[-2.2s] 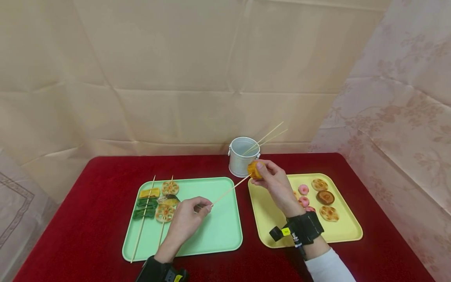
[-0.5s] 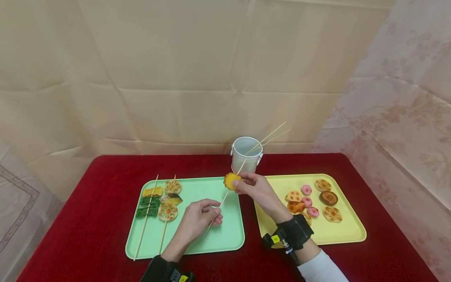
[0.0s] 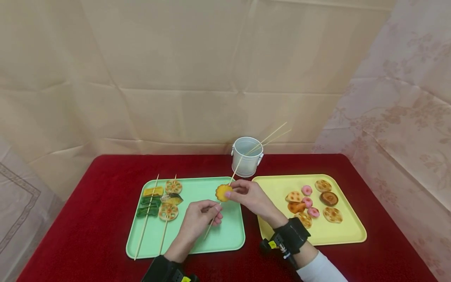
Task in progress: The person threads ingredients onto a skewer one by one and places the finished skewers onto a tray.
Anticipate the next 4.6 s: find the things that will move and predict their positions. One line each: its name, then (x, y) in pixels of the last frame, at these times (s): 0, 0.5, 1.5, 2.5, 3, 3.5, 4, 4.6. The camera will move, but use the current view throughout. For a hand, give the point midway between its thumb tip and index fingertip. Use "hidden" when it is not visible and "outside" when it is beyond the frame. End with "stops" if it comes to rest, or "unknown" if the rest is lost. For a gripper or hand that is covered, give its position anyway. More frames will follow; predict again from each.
half lotus root slice: (295, 197) (295, 197) (295, 197) (293, 194) (291, 185) (274, 182) (265, 182) (260, 174)
right hand: (227, 191) (230, 187) (283, 183) (289, 198) (286, 188) (272, 178) (265, 176) (260, 169)

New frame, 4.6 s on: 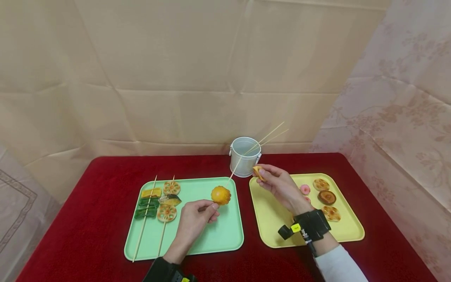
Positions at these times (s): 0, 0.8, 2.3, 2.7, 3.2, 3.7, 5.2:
round yellow food piece: (221, 196) (227, 203) (224, 199) (223, 198) (225, 199) (226, 203) (214, 199)
half lotus root slice: (258, 173) (259, 165) (234, 184) (232, 188) (234, 188) (234, 189) (222, 187)
right hand: (258, 169) (262, 162) (236, 181) (234, 180) (239, 175) (238, 177) (288, 194)

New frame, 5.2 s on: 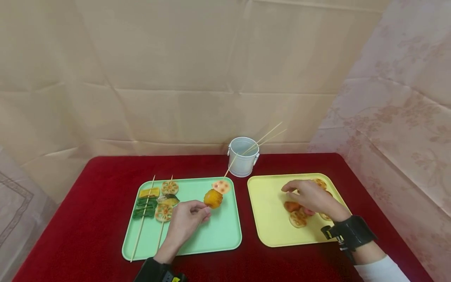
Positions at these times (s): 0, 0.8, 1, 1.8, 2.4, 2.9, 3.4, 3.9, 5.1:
bamboo skewer: (215, 195) (212, 195) (212, 195) (213, 196) (213, 196) (214, 196) (215, 197) (216, 198) (222, 203)
round yellow food piece: (213, 198) (210, 200) (210, 199) (210, 200) (211, 200) (212, 200) (212, 201) (213, 202) (219, 208)
half lotus root slice: (221, 186) (218, 188) (218, 188) (218, 188) (219, 188) (220, 189) (220, 189) (221, 190) (228, 198)
orange-brown toy chicken wing: (292, 206) (291, 205) (291, 204) (285, 199) (281, 197) (270, 177) (262, 177) (256, 174) (256, 164)
right hand: (285, 194) (289, 207) (288, 206) (287, 202) (281, 198) (270, 180) (260, 178) (258, 170) (257, 161)

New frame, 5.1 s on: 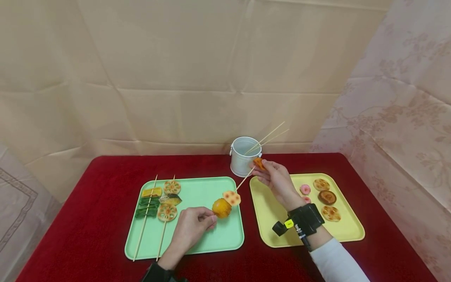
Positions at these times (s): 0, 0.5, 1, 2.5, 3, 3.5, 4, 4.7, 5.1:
bamboo skewer: (225, 204) (226, 204) (226, 204) (222, 201) (215, 199) stops
round yellow food piece: (222, 208) (222, 209) (222, 208) (218, 205) (213, 203) stops
half lotus root slice: (231, 198) (231, 198) (231, 198) (227, 194) (221, 191) stops
orange-brown toy chicken wing: (259, 164) (257, 164) (252, 167) (234, 184) (228, 182) (223, 180) stops
round lotus root slice: (300, 220) (300, 220) (300, 220) (300, 220) (300, 220) (301, 218) (300, 217) (294, 205) (285, 193)
left hand: (218, 218) (218, 218) (219, 218) (215, 215) (210, 213) stops
right hand: (260, 161) (258, 162) (253, 165) (252, 179) (281, 196) (297, 216) (298, 220) (290, 204) (281, 193)

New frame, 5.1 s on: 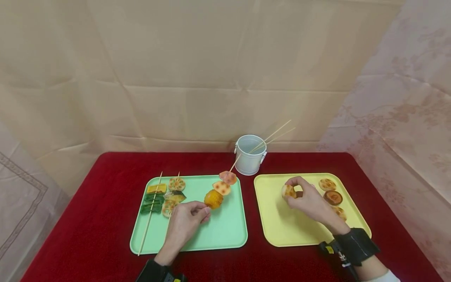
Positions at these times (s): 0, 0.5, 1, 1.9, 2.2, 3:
round lotus root slice: (289, 192) (276, 186) (268, 177) (254, 151) (252, 151) (249, 153)
right hand: (286, 192) (276, 184) (270, 174) (257, 148) (256, 149) (253, 150)

